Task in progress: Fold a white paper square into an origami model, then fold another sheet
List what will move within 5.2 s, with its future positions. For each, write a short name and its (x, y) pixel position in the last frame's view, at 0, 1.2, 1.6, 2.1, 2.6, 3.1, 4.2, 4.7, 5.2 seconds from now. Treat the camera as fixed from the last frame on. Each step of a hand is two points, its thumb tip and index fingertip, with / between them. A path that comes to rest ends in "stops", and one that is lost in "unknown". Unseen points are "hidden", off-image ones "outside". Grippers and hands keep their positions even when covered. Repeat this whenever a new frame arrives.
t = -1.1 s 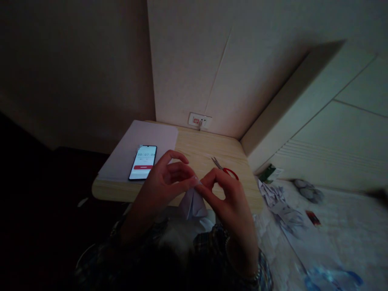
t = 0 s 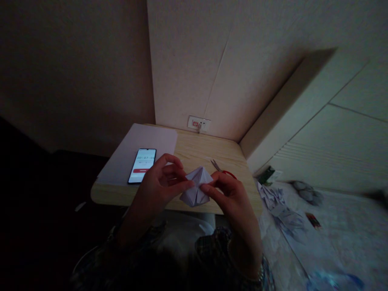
left hand: (197, 186)/(179, 170) (199, 183)/(188, 176) (201, 186)/(192, 177) (199, 187)/(190, 178) (200, 189)/(193, 176) (198, 184)/(190, 173) (200, 187)/(192, 172) (198, 184)/(191, 172) (201, 188)/(193, 179)
right hand: (200, 185)/(208, 193) (199, 183)/(203, 189) (204, 184)/(205, 191) (198, 188)/(205, 195) (202, 184)/(211, 197) (196, 183)/(204, 197) (201, 182)/(210, 197) (199, 182)/(206, 195) (197, 180)/(199, 185)

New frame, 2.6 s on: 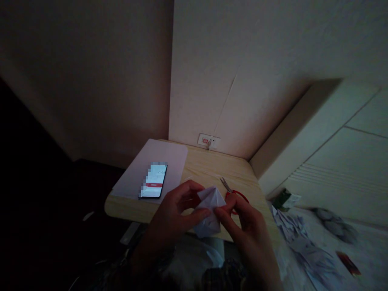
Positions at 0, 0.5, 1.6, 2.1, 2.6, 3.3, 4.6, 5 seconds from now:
folded white origami paper: (209, 210) (204, 205) (209, 203) (206, 202) (207, 207) (207, 202) (208, 207) (213, 205)
left hand: (211, 211)/(204, 197) (209, 206)/(201, 193) (211, 209)/(203, 192) (209, 206)/(202, 192) (212, 209)/(204, 199) (210, 204)/(202, 193) (204, 203)/(198, 211) (206, 201)/(199, 206)
right hand: (214, 206)/(222, 221) (208, 205)/(215, 221) (212, 204)/(221, 221) (210, 204)/(217, 219) (208, 202)/(209, 206) (211, 200)/(212, 205) (209, 201)/(212, 209) (214, 199)/(218, 208)

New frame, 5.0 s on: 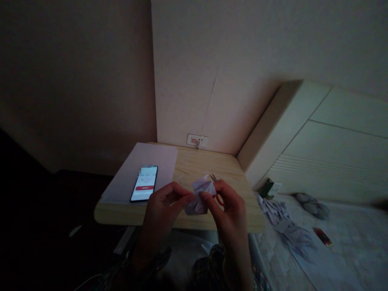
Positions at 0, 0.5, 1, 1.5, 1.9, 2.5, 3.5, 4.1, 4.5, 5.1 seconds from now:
folded white origami paper: (201, 196) (197, 199) (193, 199) (192, 203) (189, 208) (202, 201) (188, 211) (185, 205) (186, 202) (187, 200)
left hand: (194, 194)/(188, 200) (197, 192)/(192, 193) (193, 193)/(191, 192) (192, 196)/(188, 200) (189, 195)/(187, 202) (203, 205)/(196, 197) (193, 210)/(186, 206) (190, 204)/(183, 202) (192, 202)/(185, 199) (190, 199)/(184, 197)
right hand: (201, 192)/(205, 199) (199, 191)/(203, 203) (194, 193)/(199, 204) (191, 195)/(197, 207) (186, 199)/(195, 211) (203, 193)/(207, 203) (192, 205)/(194, 215) (188, 201)/(191, 205) (191, 199)/(193, 203) (190, 197)/(191, 201)

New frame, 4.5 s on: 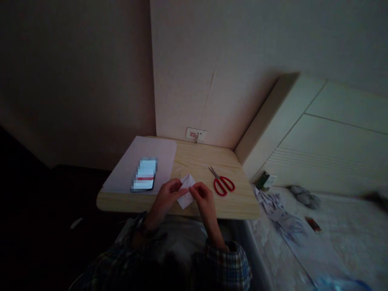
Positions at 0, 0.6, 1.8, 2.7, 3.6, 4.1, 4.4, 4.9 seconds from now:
folded white origami paper: (186, 191) (186, 188) (181, 189) (181, 189) (183, 187) (183, 184) stops
left hand: (191, 190)/(184, 188) (189, 188)/(183, 186) (184, 187)/(181, 186) (183, 187)/(180, 186) (183, 191)/(180, 179) (182, 189)/(182, 180) (179, 185)/(181, 180) (177, 184)/(180, 179)
right hand: (190, 188)/(192, 192) (189, 186)/(190, 190) (186, 191)/(186, 193) (182, 198)/(188, 186) (185, 199)/(183, 190) (186, 198)/(184, 193) (186, 197)/(184, 192) (185, 197)/(184, 184)

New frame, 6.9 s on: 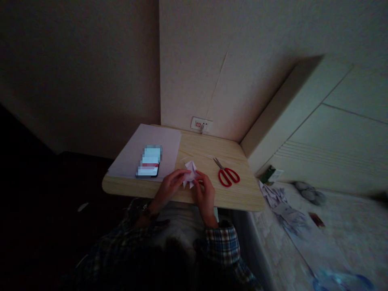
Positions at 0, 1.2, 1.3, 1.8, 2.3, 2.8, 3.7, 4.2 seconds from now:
left hand: (187, 176)/(191, 173) (189, 181)/(189, 169) (190, 181)/(189, 169) (188, 179)/(187, 168) (188, 179)/(186, 167) (188, 179)/(186, 167) (188, 177)/(187, 170) (187, 178)/(186, 171)
right hand: (196, 181)/(193, 180) (196, 181)/(193, 182) (196, 181)/(193, 182) (193, 180)/(202, 172) (193, 179)/(194, 183) stops

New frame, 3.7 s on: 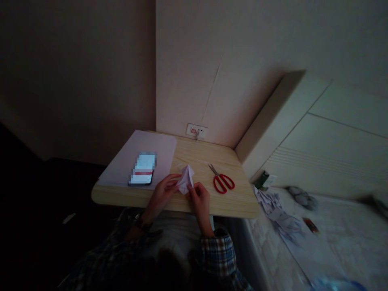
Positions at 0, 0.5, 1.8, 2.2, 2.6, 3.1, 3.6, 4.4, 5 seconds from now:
right hand: (189, 185)/(190, 192) (189, 185)/(189, 192) (186, 185)/(188, 188) (186, 186)/(188, 190) (183, 189)/(185, 190) (184, 190)/(186, 183) (190, 189)/(197, 174) (189, 187)/(190, 187) (188, 189)/(188, 190)

